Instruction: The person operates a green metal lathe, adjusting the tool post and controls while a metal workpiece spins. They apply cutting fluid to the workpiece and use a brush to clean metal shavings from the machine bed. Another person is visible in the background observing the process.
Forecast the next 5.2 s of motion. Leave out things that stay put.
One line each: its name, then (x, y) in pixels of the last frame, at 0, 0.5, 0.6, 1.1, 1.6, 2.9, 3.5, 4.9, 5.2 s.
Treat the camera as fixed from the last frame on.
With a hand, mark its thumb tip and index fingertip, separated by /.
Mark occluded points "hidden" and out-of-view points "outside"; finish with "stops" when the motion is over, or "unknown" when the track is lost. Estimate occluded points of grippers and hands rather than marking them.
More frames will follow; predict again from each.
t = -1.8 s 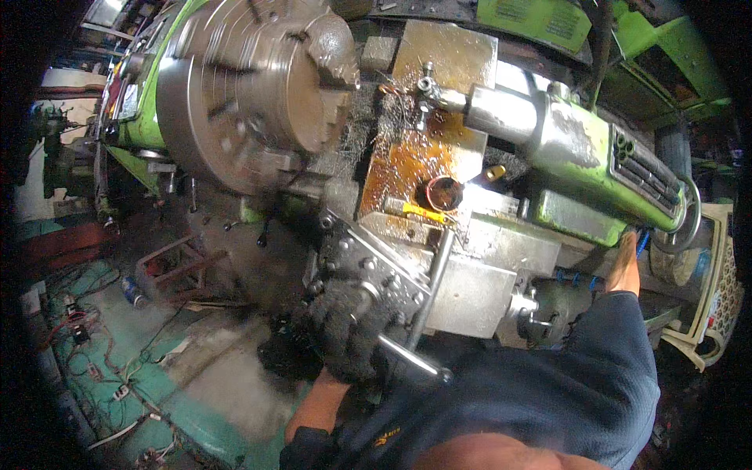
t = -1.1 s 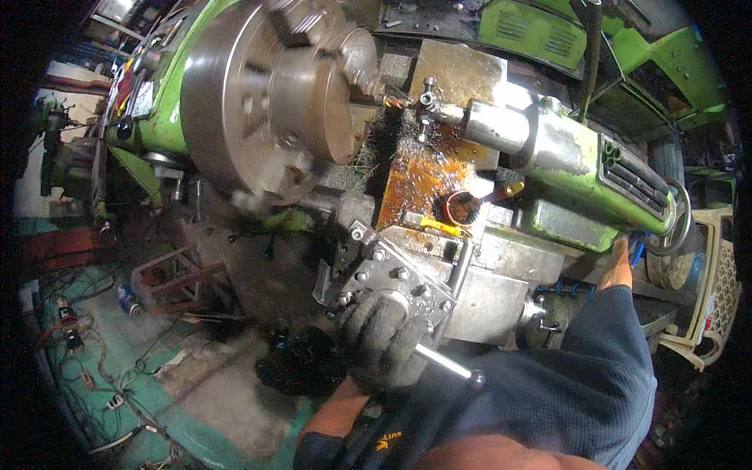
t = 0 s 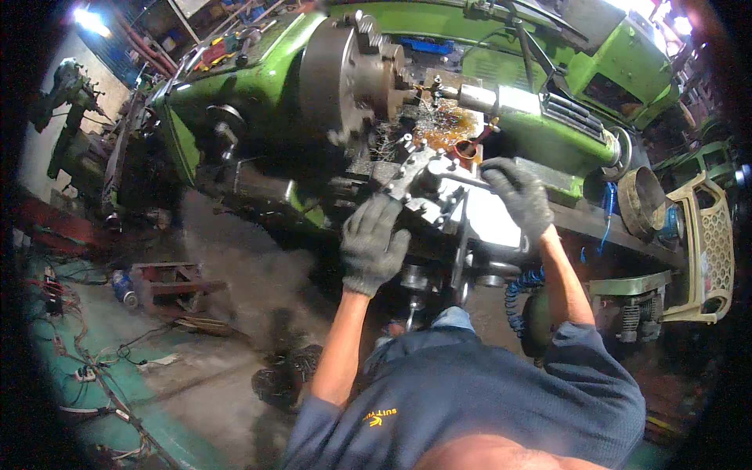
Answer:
left hand: (401, 235)/(396, 208) (333, 391)/(330, 394) (334, 386)/(331, 388) (286, 232)/(284, 228) (250, 52)/(255, 48) (259, 42)/(259, 37) stops
right hand: (495, 171)/(490, 168) (471, 170)/(483, 184) (470, 171)/(483, 186) (511, 201)/(508, 194) (488, 204)/(494, 208) stops

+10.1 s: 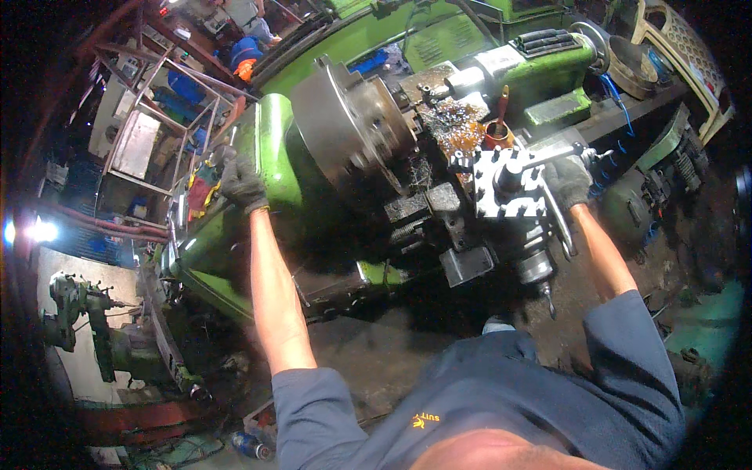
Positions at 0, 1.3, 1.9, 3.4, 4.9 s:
left hand: (238, 157)/(235, 153) (240, 156)/(237, 151) (243, 154)/(246, 155) (235, 162)/(239, 159) (384, 277)/(385, 285)

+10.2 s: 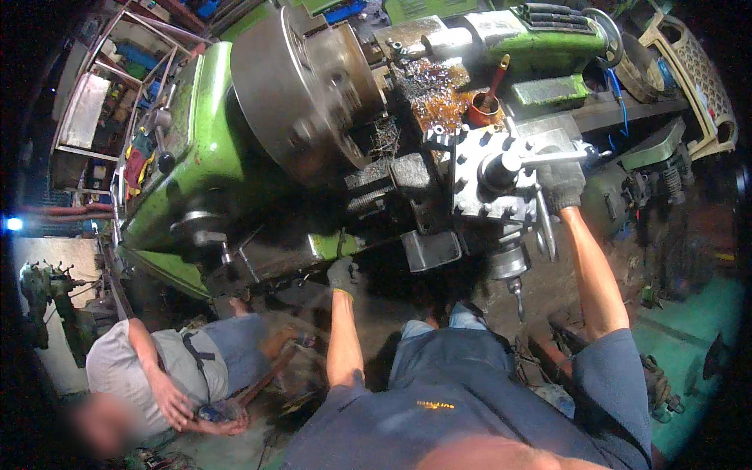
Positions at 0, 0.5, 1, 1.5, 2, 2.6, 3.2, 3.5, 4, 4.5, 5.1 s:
bent metal lathe control lever: (341, 247) (350, 256) (354, 260) stops
left hand: (349, 255)/(349, 260) (366, 271)/(367, 273) (371, 277)/(358, 273) (208, 234)/(204, 228) (169, 159)/(172, 141) (170, 151)/(171, 139) (167, 154)/(171, 141) (167, 156)/(171, 142) (169, 153)/(171, 140) (170, 151)/(173, 138) (167, 157)/(169, 145)

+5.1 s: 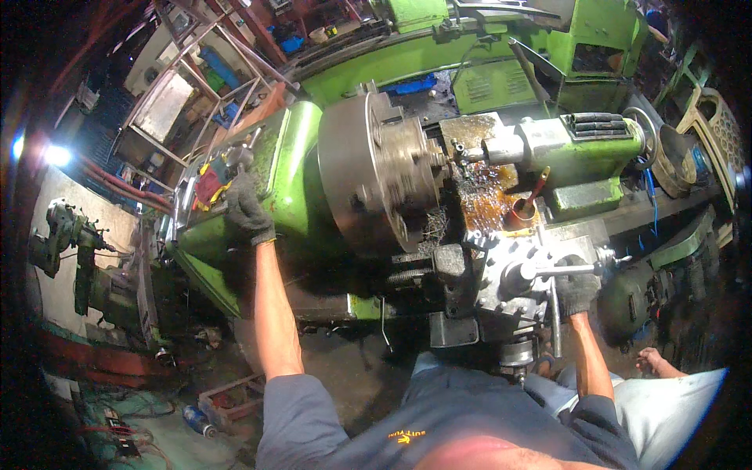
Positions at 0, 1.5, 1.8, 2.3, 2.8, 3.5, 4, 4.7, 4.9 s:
left hand: (244, 191)/(248, 180) (244, 190)/(246, 181) (243, 191)/(242, 180) (259, 181)/(244, 173) (281, 163)/(267, 152) (262, 170)/(250, 158) (242, 183)/(235, 171) (241, 182)/(237, 171) (235, 184)/(232, 174)
right hand: (562, 265)/(565, 264) (534, 141)/(536, 104) (448, 31)/(448, 5) (553, 181)/(552, 171) (547, 254)/(549, 248) (548, 260)/(549, 264) stops

